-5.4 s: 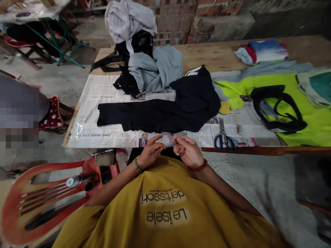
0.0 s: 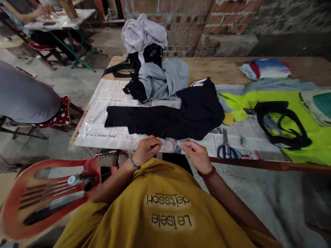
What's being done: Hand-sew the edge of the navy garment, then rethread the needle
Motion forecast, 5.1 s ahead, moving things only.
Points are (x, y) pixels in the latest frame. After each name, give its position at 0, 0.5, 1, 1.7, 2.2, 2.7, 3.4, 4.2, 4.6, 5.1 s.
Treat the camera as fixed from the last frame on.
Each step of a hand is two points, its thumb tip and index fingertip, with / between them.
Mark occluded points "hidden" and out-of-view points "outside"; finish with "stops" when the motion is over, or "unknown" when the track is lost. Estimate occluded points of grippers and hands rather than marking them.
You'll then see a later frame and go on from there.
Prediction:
sewing needle: (179, 144) hidden hidden (165, 148) (165, 153) (170, 145) (165, 143) (164, 149) (164, 152) (169, 149)
left hand: (160, 144)/(162, 147) (153, 141)/(155, 143) (150, 140)/(153, 142) (163, 146)/(164, 149) (158, 134)/(157, 137) (171, 145)/(171, 145) (163, 141)/(164, 141) (145, 137)/(143, 139) (162, 149)/(162, 151) (171, 146)/(169, 148)
right hand: (181, 145)/(180, 146) (186, 147)/(184, 148) (185, 152)/(183, 152) (169, 148)/(169, 150) (169, 152)/(168, 152) (166, 148)/(165, 143) (178, 141)/(176, 142) (187, 141)/(187, 143) (178, 144)/(178, 145) (172, 153)/(168, 154)

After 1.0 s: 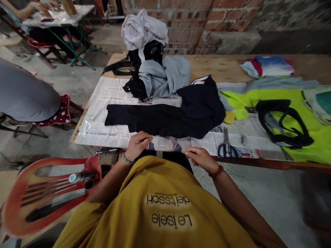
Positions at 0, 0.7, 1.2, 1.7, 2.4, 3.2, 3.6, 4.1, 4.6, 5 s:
sewing needle: hidden (166, 146) (166, 151) (171, 144) (166, 142) (165, 148) (165, 151) (170, 148) (171, 150) (172, 151)
left hand: (151, 139)/(154, 140) (164, 145)/(165, 148) (159, 132)/(158, 136) (172, 143)/(172, 144) (164, 139)/(165, 139) (146, 136)/(143, 138) (162, 148)/(162, 149) (172, 145)/(169, 147) (171, 148)/(169, 150) (172, 153)/(171, 155)
right hand: (186, 151)/(184, 150) (170, 146)/(170, 149) (169, 150)/(169, 150) (167, 146)/(165, 142) (179, 139)/(177, 140) (188, 140)/(188, 142) (179, 142)/(179, 144) (172, 152)/(168, 152) unknown

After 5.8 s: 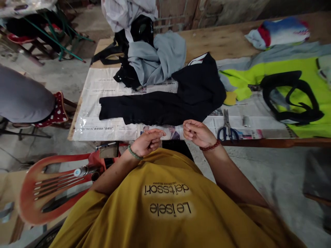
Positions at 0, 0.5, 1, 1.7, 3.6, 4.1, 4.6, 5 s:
blue-handled scissors: (227, 128) (227, 127) (214, 134) (184, 148) (247, 147) (239, 153) (227, 136) (227, 123)
left hand: (164, 133)/(163, 134) (165, 132)/(163, 133) (165, 129)/(164, 130) (159, 130)/(159, 126) (153, 133)/(154, 130) (155, 134)/(156, 131) (158, 136)/(159, 132) (160, 137)/(161, 134)
right hand: (185, 125)/(184, 125) (229, 135)/(229, 132) unknown

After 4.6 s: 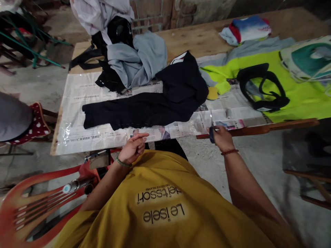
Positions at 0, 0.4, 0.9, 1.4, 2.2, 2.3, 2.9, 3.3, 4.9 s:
blue-handled scissors: (213, 130) (212, 117) stops
sewing needle: hidden hidden hidden (146, 141) (150, 140) (151, 140) (153, 139) (146, 137) hidden
left hand: (147, 139)/(147, 135) (148, 140)/(150, 136) (147, 141)/(152, 128) (145, 140)/(151, 131) (148, 139)/(149, 140) (148, 139)/(150, 140) (153, 139)/(155, 140) (145, 138)/(147, 133) (148, 136)/(146, 137)
right hand: (206, 128)/(211, 129) (215, 120)/(219, 114) (158, 141)/(155, 137) (148, 143)/(146, 144) (164, 126)/(165, 128) (160, 132)/(159, 132) (152, 134)/(153, 135) (152, 137)/(154, 139) unknown

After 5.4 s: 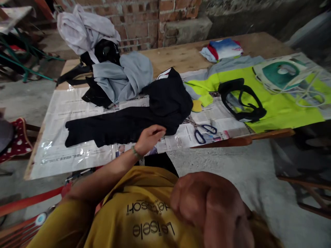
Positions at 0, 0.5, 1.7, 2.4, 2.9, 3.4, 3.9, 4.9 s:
sewing needle: hidden hidden hidden (99, 164) (106, 169) (109, 169) (112, 167) (114, 167)

